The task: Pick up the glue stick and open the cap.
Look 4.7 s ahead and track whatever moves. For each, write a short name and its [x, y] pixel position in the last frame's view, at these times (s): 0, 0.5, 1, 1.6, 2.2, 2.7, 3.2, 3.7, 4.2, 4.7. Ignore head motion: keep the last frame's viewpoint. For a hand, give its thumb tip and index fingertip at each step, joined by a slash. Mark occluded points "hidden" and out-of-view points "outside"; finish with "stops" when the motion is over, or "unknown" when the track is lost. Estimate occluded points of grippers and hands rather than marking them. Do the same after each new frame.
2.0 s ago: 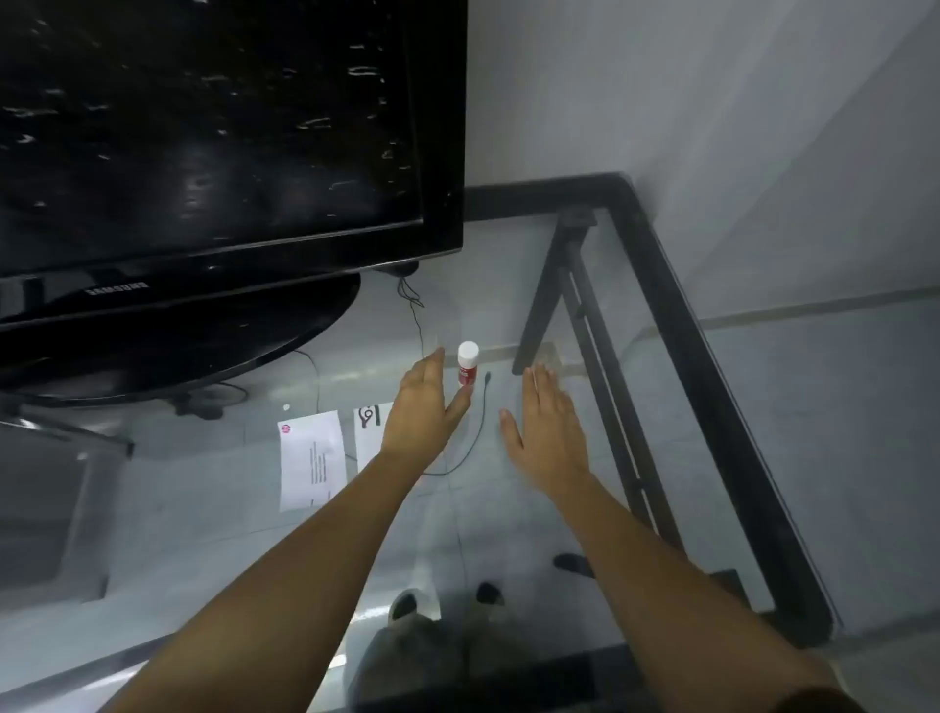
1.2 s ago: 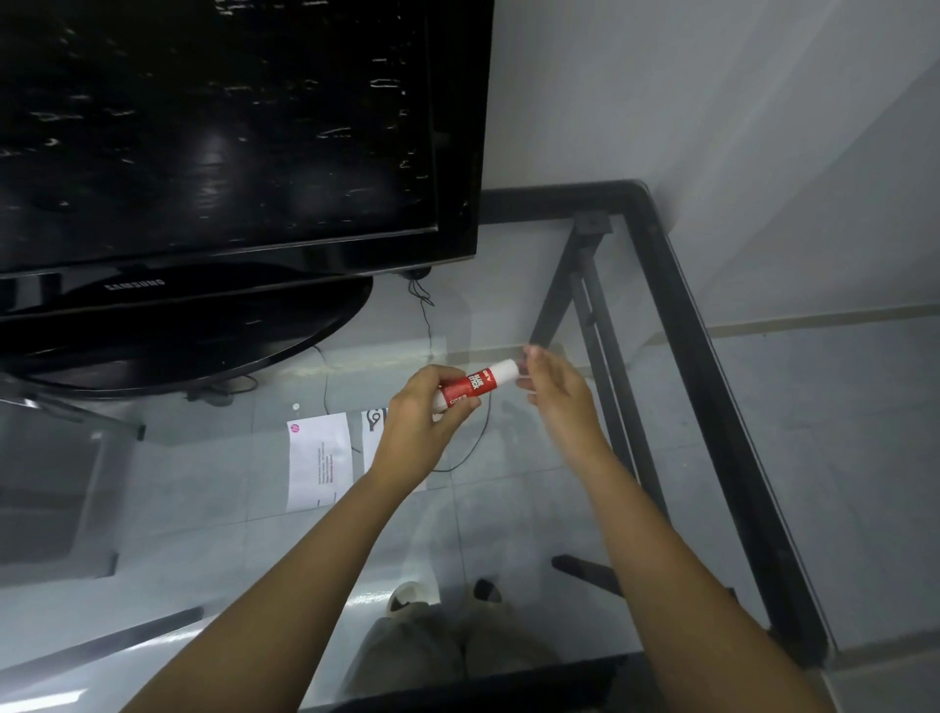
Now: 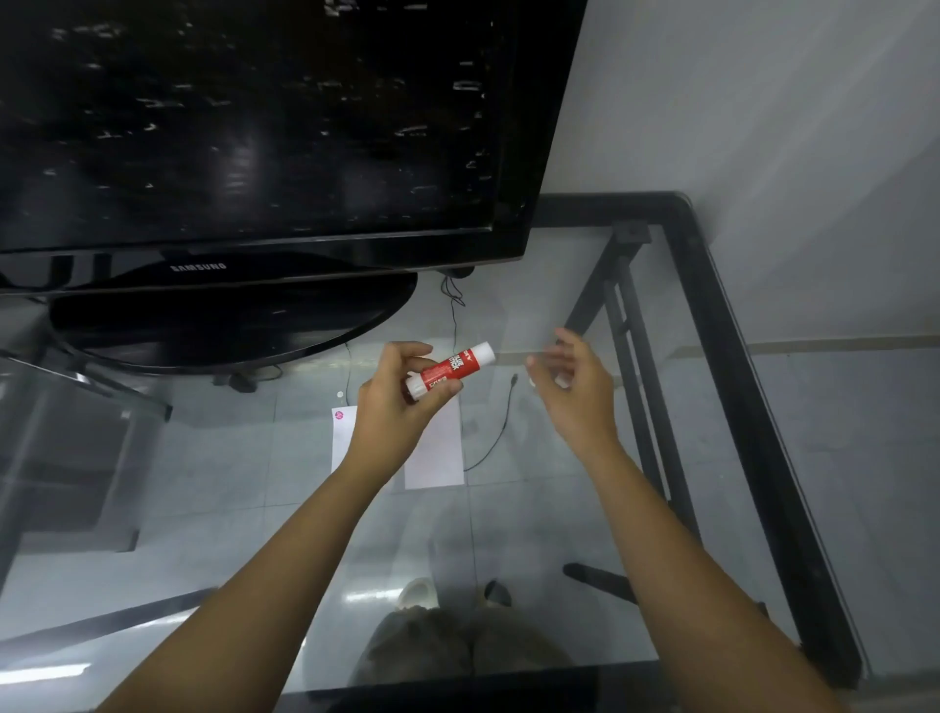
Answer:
red and white glue stick: [451, 369] [483, 374] [478, 368] [475, 370] [469, 358] [480, 348] [494, 353] [486, 347] [475, 344] [468, 341]
left hand: [457, 383]/[429, 349] [468, 387]/[448, 365] [432, 380]/[440, 375] [428, 356]/[451, 409] [424, 346]/[450, 393] [437, 349]/[451, 387] [446, 356]/[456, 412] [451, 370]/[447, 368] [450, 377]/[438, 350] [433, 361]/[436, 342]
right hand: [522, 359]/[543, 330] [506, 361]/[497, 372] [499, 356]/[492, 362] [496, 354]/[491, 359] [494, 345]/[491, 338] [509, 334]/[497, 338] [519, 334]/[494, 343] [512, 332]/[492, 331] [504, 333]/[490, 319] [492, 327]/[483, 313]

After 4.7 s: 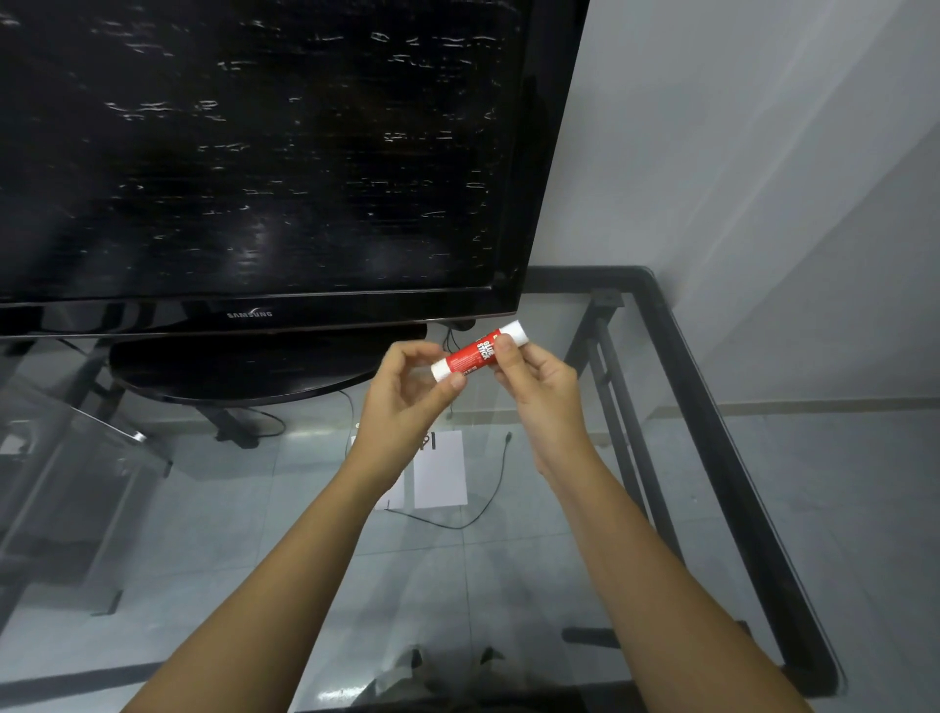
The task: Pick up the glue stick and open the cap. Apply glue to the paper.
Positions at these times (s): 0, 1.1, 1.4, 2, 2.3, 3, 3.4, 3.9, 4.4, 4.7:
red and white glue stick: [479, 353] [485, 345] [484, 346] [477, 341] [445, 344] [410, 399] [421, 474] [425, 467] [440, 489] [444, 493]
white paper with bold black lettering: [439, 469] [439, 469] [439, 469] [439, 469] [439, 469] [454, 476] [467, 484] stops
left hand: [454, 365]/[454, 357] [460, 369]/[456, 358] [451, 360]/[459, 360] [452, 369]/[442, 342] [420, 367]/[418, 354] [389, 417]/[387, 410] [399, 460]/[410, 461] [445, 474]/[436, 457] [449, 500]/[449, 483] [453, 508]/[450, 495]
right hand: [496, 342]/[489, 335] [499, 334]/[493, 333] [497, 335]/[490, 335] [489, 333]/[482, 336] [458, 362]/[487, 329] [462, 498]/[469, 449] [474, 507]/[484, 460] stops

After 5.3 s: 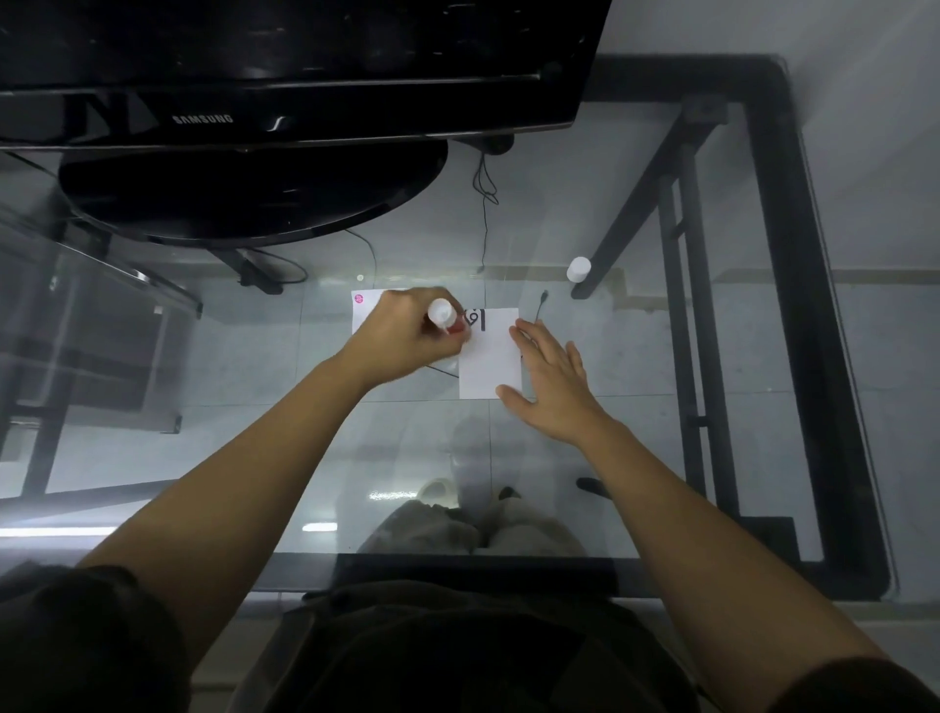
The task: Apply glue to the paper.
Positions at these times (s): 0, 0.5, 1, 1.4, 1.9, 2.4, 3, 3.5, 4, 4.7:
red and white glue stick: [448, 319] [458, 295] [471, 317] [469, 355] [472, 311] [486, 312] [494, 300] [491, 287] [508, 329] [469, 274]
left hand: [463, 335]/[457, 326] [474, 323]/[466, 311] [481, 339]/[471, 327] [483, 377]/[474, 365] [486, 340]/[477, 329] [497, 331]/[488, 320] [506, 323]/[495, 307] [509, 307]/[500, 292] [518, 351]/[513, 338] [461, 276]/[452, 277]
right hand: [499, 383]/[515, 323] [499, 382]/[515, 322] [498, 383]/[515, 323] [498, 381]/[539, 313] [497, 381]/[539, 314] [496, 382]/[538, 315] [496, 381]/[540, 314] [495, 381]/[538, 315] [494, 379]/[538, 313] [497, 382]/[516, 327]

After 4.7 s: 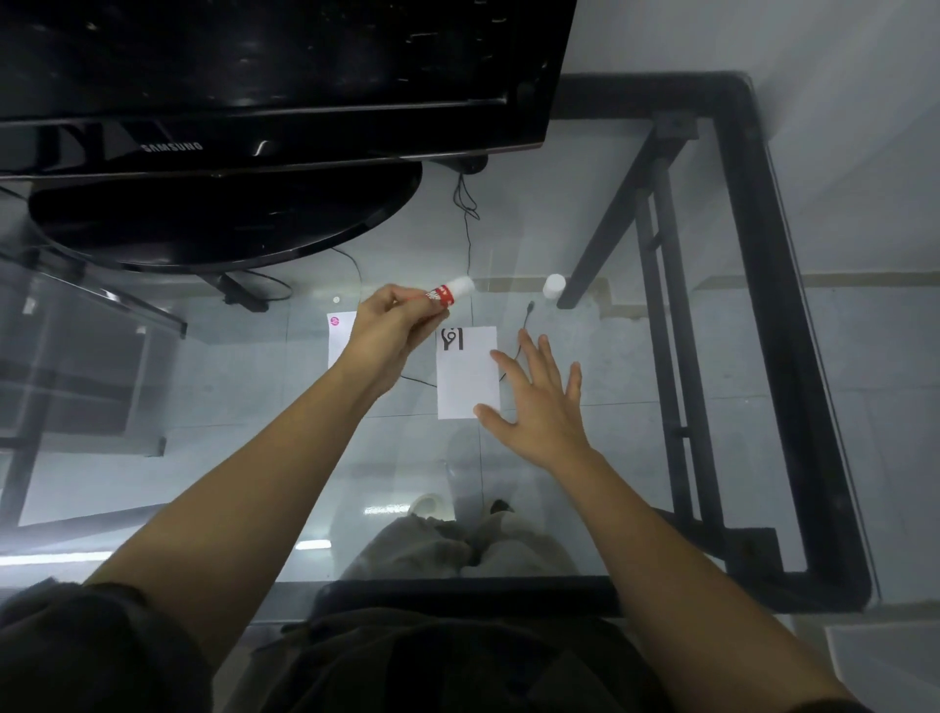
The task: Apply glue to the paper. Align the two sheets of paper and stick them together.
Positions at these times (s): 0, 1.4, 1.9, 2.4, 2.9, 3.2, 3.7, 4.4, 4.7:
red and white glue stick: [444, 295] [513, 260] stops
white paper with bold black lettering: [468, 372] [456, 373] [485, 382] [540, 381] [546, 375] [560, 382] [476, 370] [471, 383] [466, 372]
printed paper with pink logo: [341, 335] [354, 355] [392, 366] [458, 370] [465, 379] [465, 379] [465, 379] [465, 379] hidden
left hand: [435, 298]/[427, 299] [352, 350]/[356, 332] [398, 394]/[391, 353] [463, 393]/[459, 352] [455, 396]/[444, 347] [452, 397]/[442, 348] [428, 320]/[442, 343] [458, 349]/[456, 350] [446, 344]/[440, 352]
right hand: [476, 402]/[494, 345] [463, 398]/[497, 346] [490, 403]/[529, 335] [533, 392]/[581, 349] [533, 400]/[585, 351] [547, 395]/[604, 358] [505, 402]/[502, 361] [497, 343]/[502, 333] [490, 342]/[497, 335]

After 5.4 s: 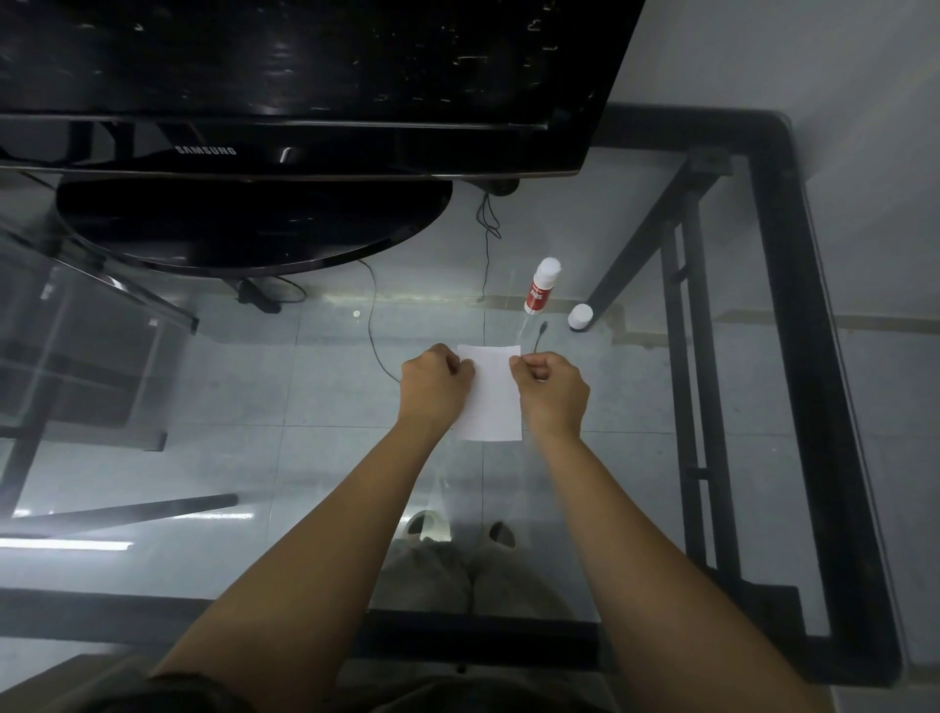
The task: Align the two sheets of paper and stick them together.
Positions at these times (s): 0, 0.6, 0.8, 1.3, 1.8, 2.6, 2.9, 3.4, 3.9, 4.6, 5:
left hand: [459, 358]/[455, 372] [460, 357]/[456, 374] [460, 360]/[455, 378] [465, 357]/[446, 367] [467, 388]/[423, 404] [470, 422]/[479, 365] [455, 477]/[479, 421] [479, 404]/[466, 355] stops
right hand: [521, 356]/[524, 361] [522, 355]/[524, 361] [520, 353]/[525, 361] [512, 389]/[515, 354] [497, 409]/[511, 351] [498, 410]/[511, 350] [497, 409]/[511, 350] [495, 410]/[512, 350] [505, 432]/[513, 379] [494, 452]/[501, 400] [496, 429]/[502, 378]

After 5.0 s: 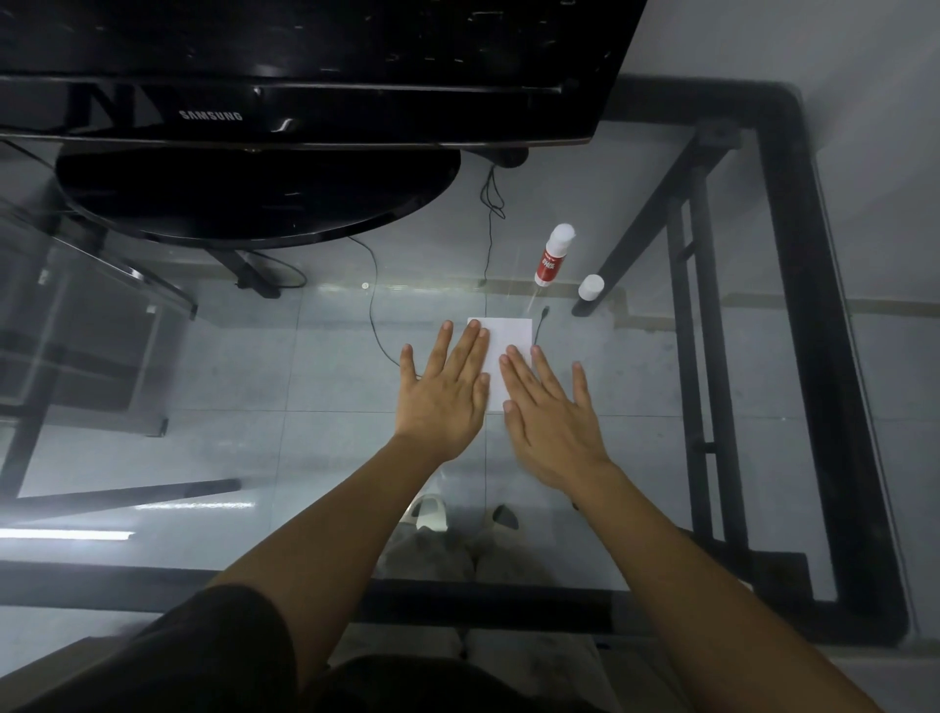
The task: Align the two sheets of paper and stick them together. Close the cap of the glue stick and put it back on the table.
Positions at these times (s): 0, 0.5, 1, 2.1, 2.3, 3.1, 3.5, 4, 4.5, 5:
red and white glue stick: [554, 256] [554, 256] [554, 256] [554, 256] [554, 256] [554, 256] [553, 255] [558, 180] [530, 49] [577, 74]
left hand: [485, 374]/[475, 325] [485, 373]/[476, 325] [490, 364]/[482, 316] [487, 391]/[469, 317] [483, 404]/[471, 318] [508, 299]/[484, 248] [558, 278]/[538, 250] [548, 208]/[526, 198] [529, 129]/[485, 99] [491, 97]/[527, 137]
right hand: [508, 399]/[514, 348] [515, 367]/[522, 318] [518, 361]/[535, 312] [516, 383]/[532, 320] [516, 392]/[531, 317] [563, 370]/[590, 324] [562, 373]/[591, 328] [599, 256]/[592, 250] outside/[537, 28] outside/[586, 33]

